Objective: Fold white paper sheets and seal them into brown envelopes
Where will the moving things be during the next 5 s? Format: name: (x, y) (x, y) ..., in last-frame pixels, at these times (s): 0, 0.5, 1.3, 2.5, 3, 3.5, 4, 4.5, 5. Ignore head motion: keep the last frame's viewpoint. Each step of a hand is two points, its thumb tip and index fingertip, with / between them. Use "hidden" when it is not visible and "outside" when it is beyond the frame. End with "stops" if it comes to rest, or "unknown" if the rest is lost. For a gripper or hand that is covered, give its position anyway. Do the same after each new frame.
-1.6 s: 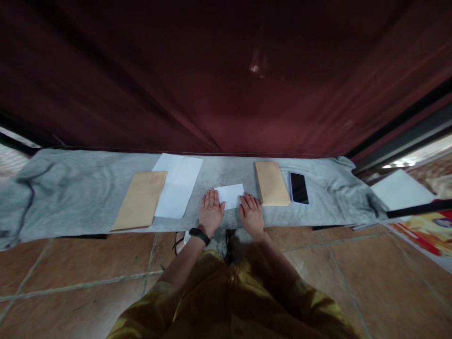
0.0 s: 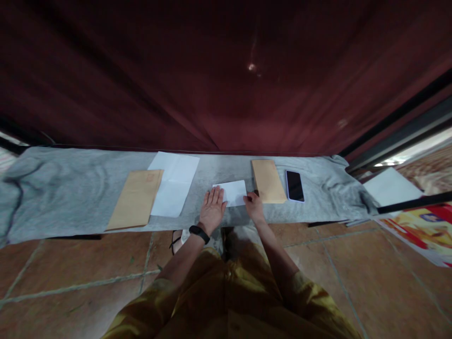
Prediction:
brown envelope: (136, 199) (136, 199) (136, 199) (135, 199) (134, 198) (160, 197) (185, 196) (188, 195) (188, 202)
left hand: (225, 203)/(222, 190) (231, 210)/(230, 197) (230, 215)/(227, 200) (138, 213)/(116, 214) (129, 214)/(115, 214) unknown
right hand: (245, 197)/(243, 198) (246, 196)/(244, 197) (235, 206)/(232, 198) (238, 209)/(235, 199) (238, 209)/(235, 199) (238, 209)/(235, 199) (238, 209)/(235, 199) (238, 208)/(235, 198) (222, 206)/(218, 205)

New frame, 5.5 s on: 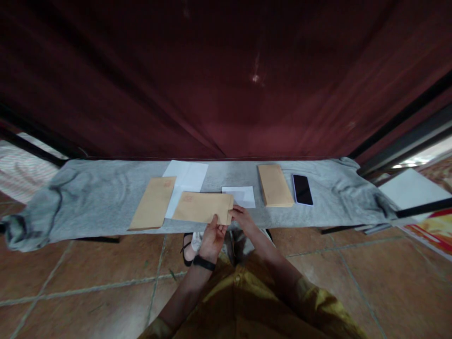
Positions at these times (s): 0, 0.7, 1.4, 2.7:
left hand: (218, 215)/(216, 210) (229, 228)/(229, 230) (224, 233)/(227, 199) (225, 231)/(227, 197)

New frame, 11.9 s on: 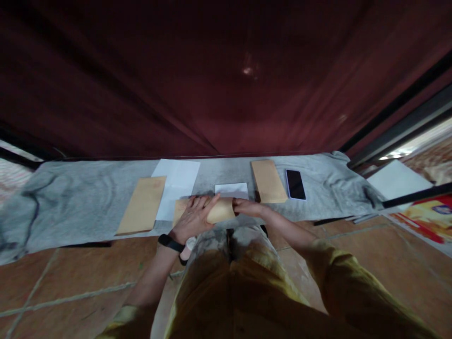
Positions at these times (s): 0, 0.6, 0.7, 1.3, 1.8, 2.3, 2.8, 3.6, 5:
folded white paper sheet: (232, 191) (232, 194) (232, 194) (230, 195) (232, 197) (237, 194) (238, 205) stops
brown envelope: (203, 211) (188, 207) (187, 208) (185, 212) (186, 211) (185, 212) (190, 210) stops
left hand: (213, 222)/(219, 195) (197, 218)/(198, 189) (196, 219)/(197, 190) (192, 223)/(194, 194) (192, 224)/(196, 195) (193, 222)/(198, 195) (198, 220)/(204, 193) stops
right hand: (224, 210)/(222, 209) (238, 206)/(231, 203) (238, 203)/(231, 199) (230, 196)/(228, 184) (233, 194)/(232, 187) (244, 189)/(242, 185) (241, 197)/(235, 196) (238, 202)/(232, 192) (248, 212)/(248, 206)

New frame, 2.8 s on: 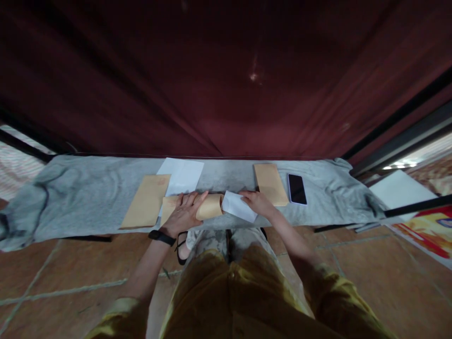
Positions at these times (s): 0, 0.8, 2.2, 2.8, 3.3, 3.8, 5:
right hand: (243, 199)/(237, 197) (239, 204)/(234, 193) (249, 213)/(249, 208) (250, 206)/(248, 205) (252, 208)/(251, 209) (252, 208)/(249, 209) (242, 205)/(243, 208)

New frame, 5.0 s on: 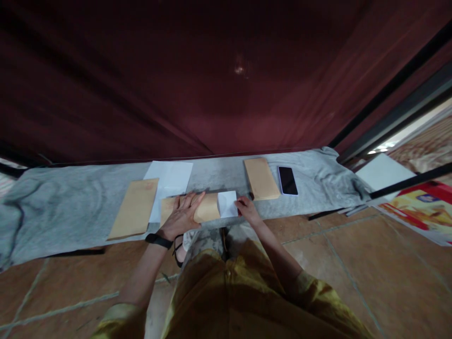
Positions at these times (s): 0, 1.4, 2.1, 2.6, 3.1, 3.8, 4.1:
brown envelope: (190, 209) (195, 210) (195, 213) (194, 213) (194, 214) (198, 214) (207, 199)
left hand: (198, 222)/(203, 194) (200, 225)/(205, 198) (209, 224)/(212, 207) (212, 224)/(215, 208) (212, 224)/(216, 209) (207, 228)/(224, 216) (208, 221)/(223, 212)
right hand: (234, 202)/(235, 204) (220, 211)/(218, 215) (220, 210)/(219, 215) (215, 207)/(218, 214) (221, 208)/(223, 212) unknown

